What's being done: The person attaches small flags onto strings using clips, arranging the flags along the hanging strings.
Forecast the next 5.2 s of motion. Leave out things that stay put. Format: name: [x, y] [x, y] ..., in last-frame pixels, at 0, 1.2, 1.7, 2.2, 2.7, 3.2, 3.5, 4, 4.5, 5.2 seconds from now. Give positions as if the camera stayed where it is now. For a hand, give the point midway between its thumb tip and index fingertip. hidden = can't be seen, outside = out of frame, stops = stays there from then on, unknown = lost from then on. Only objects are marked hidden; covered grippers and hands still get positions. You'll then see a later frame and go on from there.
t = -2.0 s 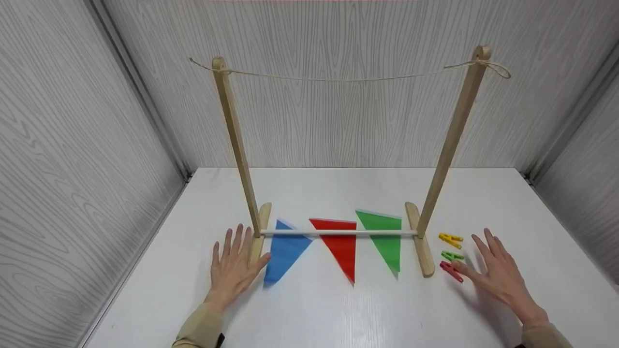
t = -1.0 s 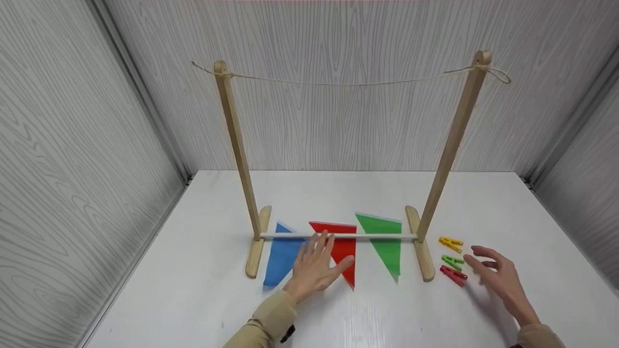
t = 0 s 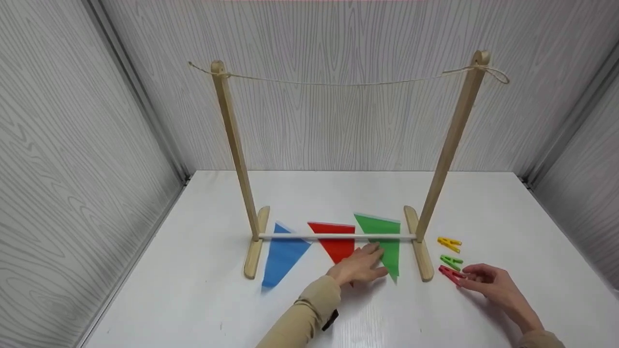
green triangular flag: [383, 241] [382, 259] [381, 262] [381, 263] [379, 266] [374, 272] [378, 274] [392, 281] [397, 273] [397, 267]
left hand: [382, 256] [378, 265] [374, 256] [366, 252] [363, 249] [362, 250] [366, 253] [368, 254] [362, 253] [359, 243]

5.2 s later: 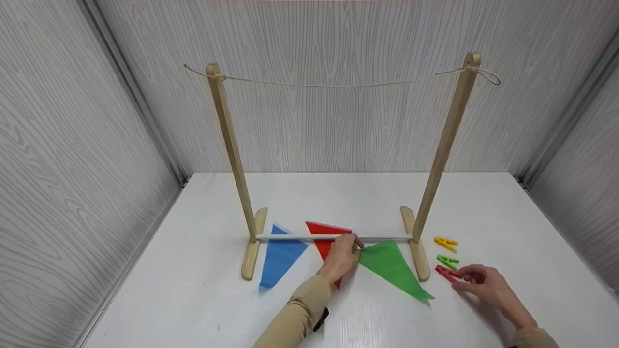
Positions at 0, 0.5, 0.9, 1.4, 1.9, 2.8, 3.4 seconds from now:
green triangular flag: [394, 267] [391, 262] [386, 248] [378, 221] [369, 218] [365, 205] [367, 193]
red clothespin: [448, 274] [448, 271] [448, 271] [448, 271] [451, 268] [459, 232] [468, 198]
left hand: [356, 244] [357, 238] [352, 229] [345, 219] [343, 212] [334, 199] [330, 185]
right hand: [450, 273] [451, 268] [450, 268] [450, 269] [452, 265] [463, 222] [477, 189]

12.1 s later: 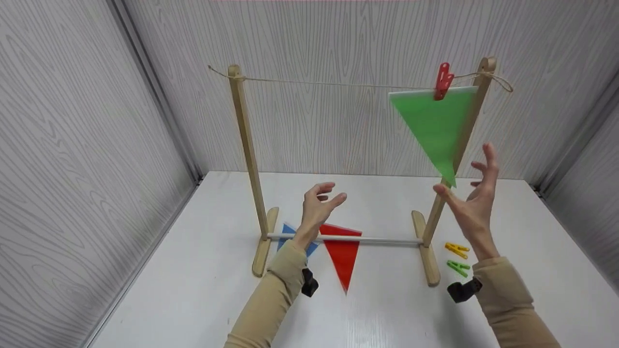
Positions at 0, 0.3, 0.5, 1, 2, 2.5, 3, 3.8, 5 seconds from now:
red triangular flag: [341, 250] [341, 250] [341, 250] [341, 250] [345, 254] [349, 260] [350, 262] [349, 264] [352, 269]
left hand: [336, 186] [328, 210] [326, 220] [329, 241] [333, 249] [334, 253] [334, 247] stops
right hand: [454, 159] [432, 205] [427, 219] [403, 237] [389, 252] stops

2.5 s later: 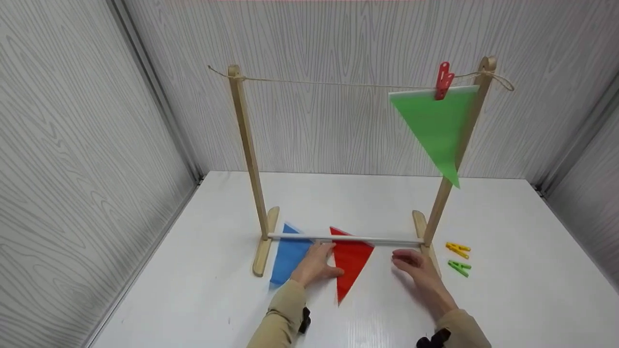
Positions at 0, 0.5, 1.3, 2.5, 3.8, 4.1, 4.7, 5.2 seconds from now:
red triangular flag: [349, 260] [350, 262] [350, 264] [352, 269] [354, 277] [356, 277] [368, 264] [365, 252]

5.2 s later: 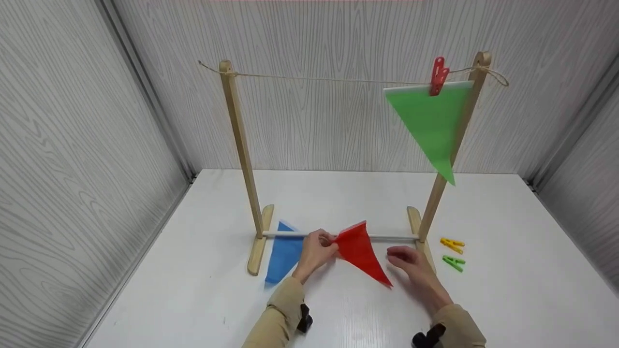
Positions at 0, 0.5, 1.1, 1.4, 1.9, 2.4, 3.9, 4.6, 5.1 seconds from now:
red triangular flag: [361, 249] [352, 262] [353, 263] [354, 262] [357, 262] [355, 259] [358, 254] stops
left hand: [333, 239] [331, 235] [326, 229] stops
right hand: [384, 249] [384, 249] [385, 251] [388, 249] [421, 243] [456, 247] [455, 260] [456, 255] [456, 248]

